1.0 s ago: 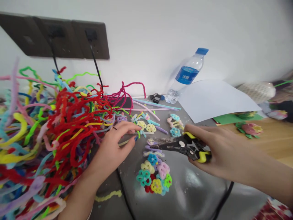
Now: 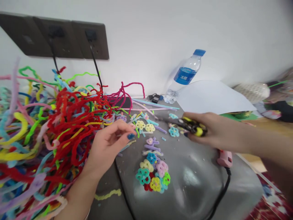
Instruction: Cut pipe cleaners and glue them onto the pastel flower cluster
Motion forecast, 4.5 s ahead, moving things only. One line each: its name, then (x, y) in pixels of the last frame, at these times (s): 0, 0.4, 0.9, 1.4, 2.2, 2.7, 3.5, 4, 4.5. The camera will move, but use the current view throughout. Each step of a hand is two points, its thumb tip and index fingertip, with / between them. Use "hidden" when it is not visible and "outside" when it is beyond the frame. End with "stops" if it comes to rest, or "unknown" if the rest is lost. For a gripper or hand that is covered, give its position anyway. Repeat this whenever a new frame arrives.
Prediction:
black and yellow pliers: (185, 125) (154, 108) (152, 110) (154, 112) stops
short pale yellow pipe cleaner piece: (127, 146) (132, 141) hidden hidden hidden hidden hidden hidden hidden
left hand: (135, 132)/(135, 137) (135, 125)/(131, 127) (141, 129)/(138, 130) (147, 138)/(153, 140) (145, 139)/(151, 141) (141, 139)/(145, 140) (142, 142)/(147, 141) (139, 140)/(144, 140) (138, 141)/(144, 142)
right hand: (185, 133)/(180, 127) (155, 113)/(158, 108) (149, 113)/(154, 107) (173, 124)/(169, 114) (170, 138)/(166, 127) (169, 139)/(164, 136) (161, 139)/(157, 139) (161, 139)/(155, 138) (158, 139)/(151, 142)

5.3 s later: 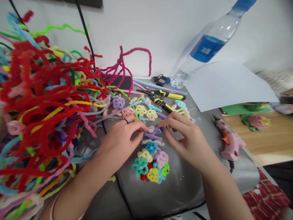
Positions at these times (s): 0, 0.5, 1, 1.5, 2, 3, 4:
short pale yellow pipe cleaner piece: hidden hidden hidden hidden hidden (130, 129) (132, 123)
left hand: (138, 131)/(146, 132) (140, 130)/(150, 131) (139, 129)/(148, 130) (140, 131)/(149, 131) (139, 128)/(148, 129) (123, 128)/(127, 131) (133, 124)/(136, 123)
right hand: (164, 127)/(157, 130) (162, 128)/(154, 131) (162, 128)/(154, 131) (163, 127)/(155, 129) (161, 130)/(153, 133) (200, 126)/(194, 126) (162, 107)/(160, 92)

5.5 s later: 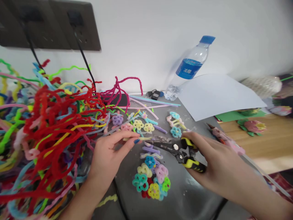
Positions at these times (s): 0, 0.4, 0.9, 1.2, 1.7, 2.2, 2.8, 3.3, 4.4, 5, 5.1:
black and yellow pliers: (179, 149) (175, 150) (176, 151) (180, 150) (179, 154) (180, 159) (177, 140) (157, 110) (159, 112) stops
left hand: (133, 137)/(139, 138) (135, 138)/(135, 141) (133, 139)/(135, 141) (135, 138)/(135, 140) (135, 144)/(144, 138) (138, 147)/(146, 153) (129, 138)/(132, 140) (140, 135)/(133, 135) (146, 139)/(152, 140) (136, 138)/(143, 139) (135, 139)/(142, 140)
right hand: (194, 158)/(182, 143) (196, 159)/(182, 147) (195, 162)/(181, 151) (195, 159)/(182, 146) (197, 160)/(182, 149) (200, 166)/(185, 154) (188, 149)/(179, 134) (158, 117)/(160, 106) (176, 138)/(171, 123) (157, 142)/(156, 143) (156, 141)/(156, 143)

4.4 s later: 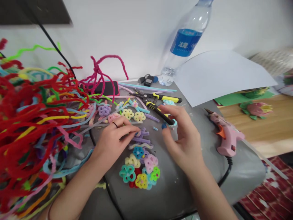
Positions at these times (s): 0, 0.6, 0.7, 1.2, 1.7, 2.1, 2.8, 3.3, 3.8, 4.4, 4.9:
left hand: (133, 129)/(140, 130) (123, 129)/(130, 129) (123, 130)/(130, 130) (123, 132)/(130, 132) (124, 132)/(131, 133) (124, 132)/(131, 133) (123, 131)/(130, 132) (118, 129)/(130, 129) (114, 127)/(124, 126) (113, 126)/(122, 125) (111, 127)/(121, 126)
right hand: (165, 126)/(158, 109) (145, 132)/(145, 133) (145, 131)/(144, 133) (143, 132)/(143, 134) (144, 129)/(142, 130) (144, 130)/(144, 132) (144, 130)/(144, 132) (162, 133)/(165, 141) (161, 135)/(166, 143) (141, 129)/(143, 129) (139, 130)/(148, 128)

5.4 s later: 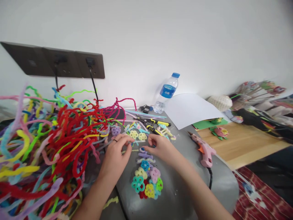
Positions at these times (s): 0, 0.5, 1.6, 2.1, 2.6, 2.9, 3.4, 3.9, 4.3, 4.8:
pink hot glue gun: (205, 148) (205, 148) (205, 148) (205, 147) (205, 149) (205, 149) (217, 154) (179, 158) (180, 158) (183, 157)
short pale yellow pipe cleaner piece: (135, 150) (135, 150) (135, 150) (135, 150) (134, 149) (135, 144) (135, 140) (139, 144) stops
short light blue pipe cleaner piece: (139, 141) (140, 141) (141, 142) hidden hidden hidden hidden hidden hidden (123, 157)
left hand: (127, 144)/(134, 143) (128, 144)/(135, 144) (129, 145)/(135, 145) (126, 151)/(129, 151) (124, 150)/(127, 152) (125, 147)/(129, 144) (125, 144)/(130, 143) (129, 145)/(130, 145) (130, 145)/(131, 142) (129, 144)/(128, 139)
right hand: (144, 147)/(153, 145) (152, 141)/(158, 146) (169, 141)/(176, 152) (205, 157)/(204, 165) (199, 158)/(209, 172) (200, 158)/(205, 169) (207, 166)/(201, 162) (182, 171)/(173, 178) (182, 172)/(173, 180) (183, 170)/(174, 175)

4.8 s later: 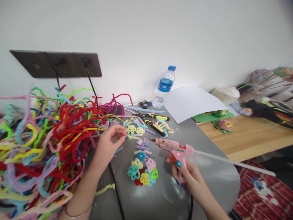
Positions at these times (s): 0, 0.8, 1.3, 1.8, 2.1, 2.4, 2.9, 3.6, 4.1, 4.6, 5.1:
pink hot glue gun: (177, 149) (173, 151) (176, 156) (175, 156) (175, 156) (175, 156) (175, 157) (176, 157) (176, 157) (176, 157) (206, 142)
short pale yellow pipe cleaner piece: (133, 137) (128, 135) (125, 135) (124, 135) (124, 135) (124, 136) (123, 136) (124, 136) (124, 136) (123, 136) (123, 132)
left hand: (125, 136)/(124, 132) (122, 134)/(124, 129) (118, 136)/(125, 131) stops
right hand: (176, 159)/(169, 165) (175, 162)/(171, 173) (177, 169)/(179, 188) (176, 167)/(179, 185) (176, 168)/(179, 187) (176, 170)/(180, 189) (176, 170)/(181, 190) (176, 171)/(182, 190) (176, 170)/(182, 190) (178, 170)/(176, 180) (208, 149)/(192, 155)

